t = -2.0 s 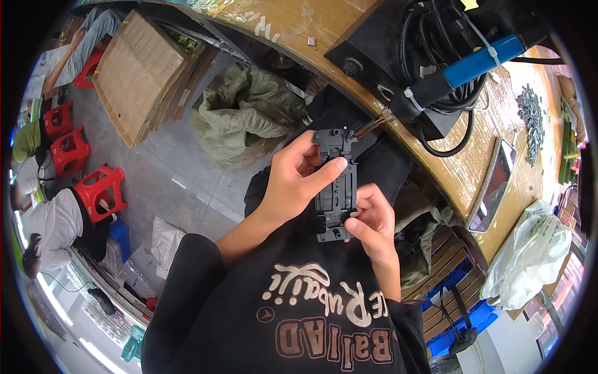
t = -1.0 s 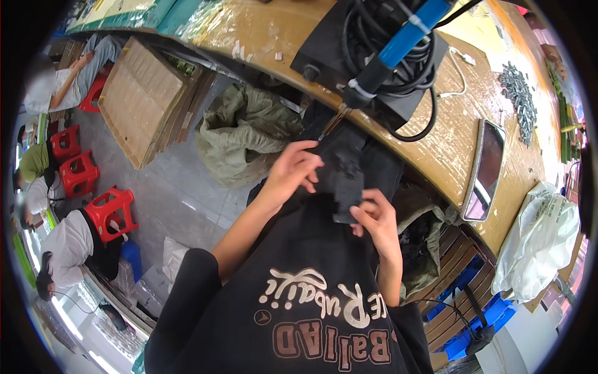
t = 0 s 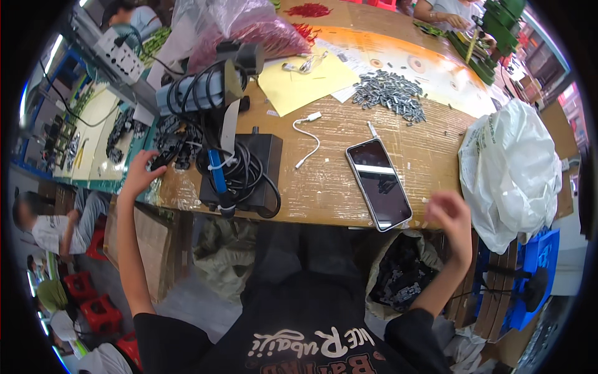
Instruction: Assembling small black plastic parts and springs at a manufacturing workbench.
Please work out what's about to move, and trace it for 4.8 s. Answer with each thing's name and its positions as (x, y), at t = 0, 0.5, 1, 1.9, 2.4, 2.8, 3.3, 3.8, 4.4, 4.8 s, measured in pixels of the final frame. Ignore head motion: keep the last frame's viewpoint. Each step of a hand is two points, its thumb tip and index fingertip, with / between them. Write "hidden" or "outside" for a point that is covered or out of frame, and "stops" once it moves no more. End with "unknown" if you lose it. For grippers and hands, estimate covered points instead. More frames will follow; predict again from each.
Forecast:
black plastic toy car chassis: (164, 157) (143, 158) (147, 177) (238, 270) (276, 268) (271, 273) (269, 279) (275, 291) (260, 309) (267, 278)
small silver metal piece: hidden (405, 121) hidden hidden (328, 265) (321, 265) (319, 266) (319, 272) hidden hidden
left hand: (161, 169)/(157, 155) (133, 170)/(132, 161) (138, 181)/(131, 167) (238, 267)/(236, 248) (261, 270)/(249, 263) (253, 280)/(240, 275) (252, 290)/(239, 283) (269, 311)/(253, 283) (262, 296)/(288, 294) (259, 266)/(256, 257)
right hand: (432, 210)/(432, 198) (410, 129)/(412, 125) (421, 126)/(423, 123) (410, 161)/(411, 158) (326, 271)/(336, 261) (321, 270)/(331, 261) (317, 269)/(327, 261) (320, 273)/(327, 263) (288, 291)/(284, 288) (285, 284)/(281, 269)

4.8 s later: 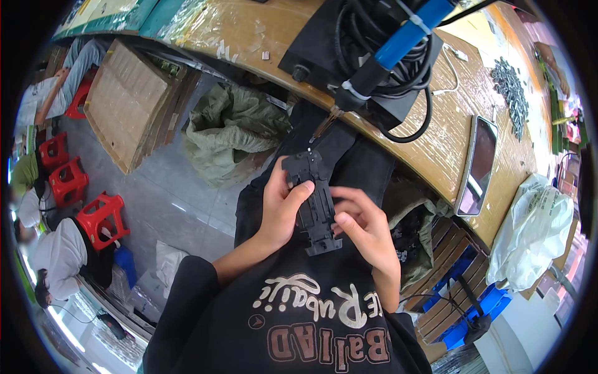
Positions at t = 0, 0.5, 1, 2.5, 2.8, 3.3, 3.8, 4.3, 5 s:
black plastic toy car chassis: (313, 203) (312, 195) (313, 194) (309, 195) (310, 197) (307, 187) (318, 183) (402, 240) hidden
left hand: (310, 184)/(307, 168) (312, 175)/(305, 155) (313, 174)/(306, 154) (308, 171)/(303, 153) (309, 172)/(304, 153) (304, 163)/(300, 145) (299, 161)/(301, 153) (200, 102)/(215, 98) (179, 101)/(190, 96)
right hand: (334, 220)/(333, 197) (328, 232)/(324, 203) (329, 230)/(324, 203) (326, 233)/(322, 207) (326, 236)/(323, 207) (324, 223)/(319, 199) (330, 213)/(326, 197) (389, 247)/(396, 247) (393, 233)/(392, 232)

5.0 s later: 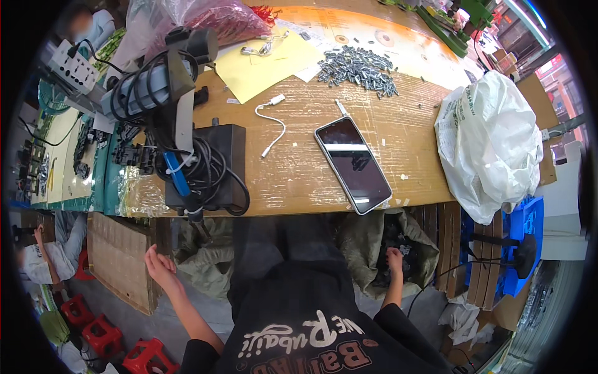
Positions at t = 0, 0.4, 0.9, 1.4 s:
left hand: (150, 251)/(155, 245) (144, 250)/(149, 244) (139, 166)/(119, 154) (137, 167)/(127, 152)
right hand: (386, 251)/(386, 250) (401, 239)/(402, 236) (323, 156)/(343, 133) (332, 137)/(343, 117)

